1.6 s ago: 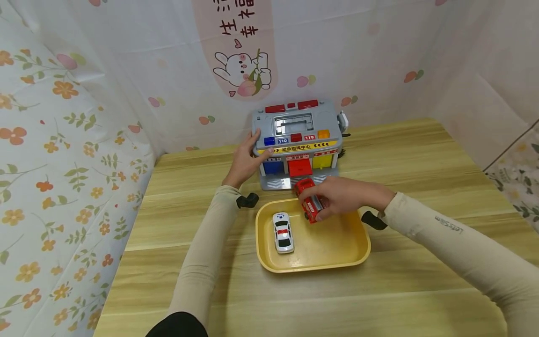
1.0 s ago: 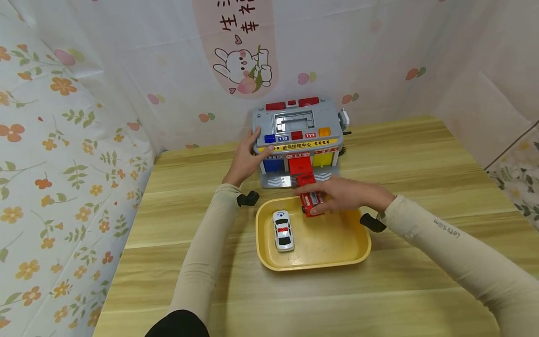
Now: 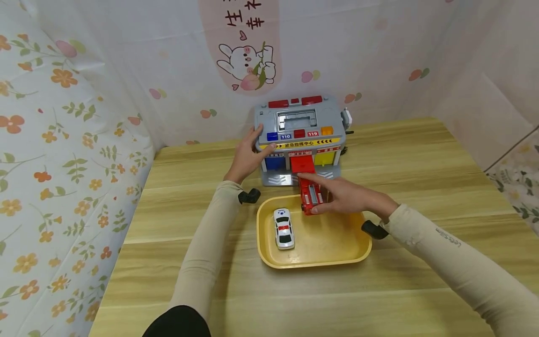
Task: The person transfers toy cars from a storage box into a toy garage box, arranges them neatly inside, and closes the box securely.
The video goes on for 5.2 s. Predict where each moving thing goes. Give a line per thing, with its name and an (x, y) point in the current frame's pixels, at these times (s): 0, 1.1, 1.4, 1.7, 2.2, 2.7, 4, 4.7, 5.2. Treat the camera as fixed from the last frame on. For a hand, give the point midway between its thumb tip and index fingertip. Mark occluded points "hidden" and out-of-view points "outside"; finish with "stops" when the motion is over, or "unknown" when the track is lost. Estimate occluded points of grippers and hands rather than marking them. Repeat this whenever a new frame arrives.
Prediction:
red toy fire truck: (311, 195) (313, 191) (322, 186) (325, 183) (324, 178) (314, 181) (305, 180) (304, 178) hidden
right hand: (308, 194) (318, 188) (326, 182) (330, 180) (326, 173) (319, 175) (312, 173) (313, 168) (309, 169)

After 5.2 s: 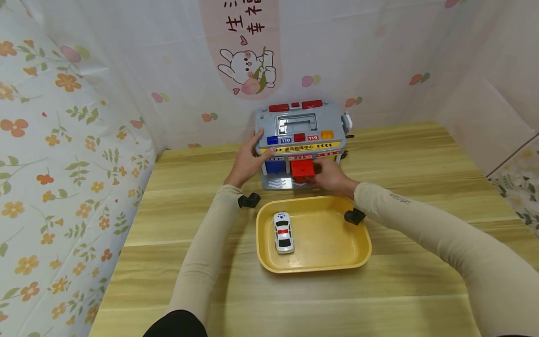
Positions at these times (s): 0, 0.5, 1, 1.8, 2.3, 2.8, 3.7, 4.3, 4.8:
right hand: (309, 172) (312, 172) (307, 185) (313, 178) (317, 161) (305, 149) (299, 152) (299, 145) (299, 146)

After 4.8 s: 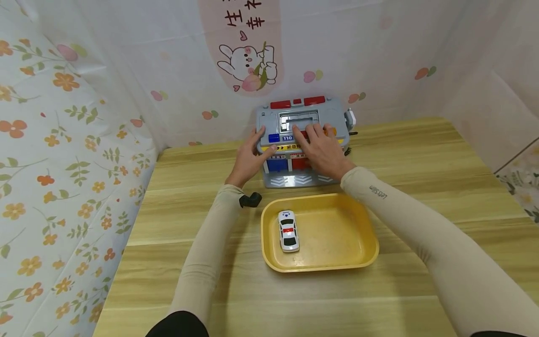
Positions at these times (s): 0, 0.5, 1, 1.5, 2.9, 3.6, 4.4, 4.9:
left hand: (273, 134) (273, 133) (273, 134) (274, 135) (270, 135) (266, 139) (268, 179) (289, 225)
right hand: (301, 143) (301, 149) (331, 136) (340, 137) stops

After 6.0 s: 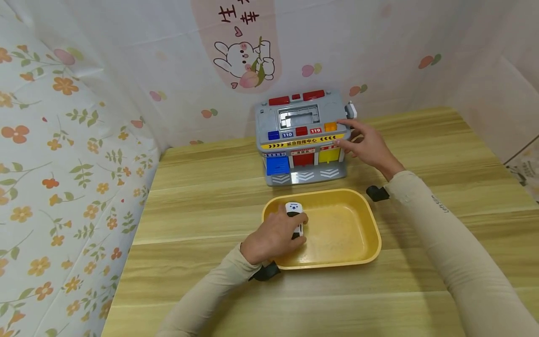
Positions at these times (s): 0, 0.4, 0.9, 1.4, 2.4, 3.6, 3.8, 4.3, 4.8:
white toy police car: (295, 221) (297, 214) (289, 208) (286, 208) (252, 188) (278, 183) (278, 182) (280, 177) hidden
left hand: (309, 233) (310, 227) (305, 220) (294, 212) (259, 190) (282, 178) (283, 177) (285, 172) (283, 172)

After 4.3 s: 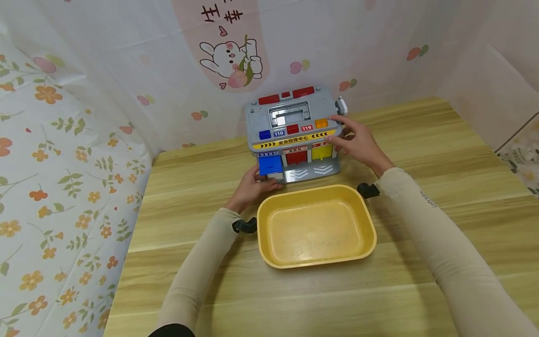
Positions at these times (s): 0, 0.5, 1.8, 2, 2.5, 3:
left hand: (279, 171) (277, 171) (248, 160) (245, 151) (267, 151) (267, 150)

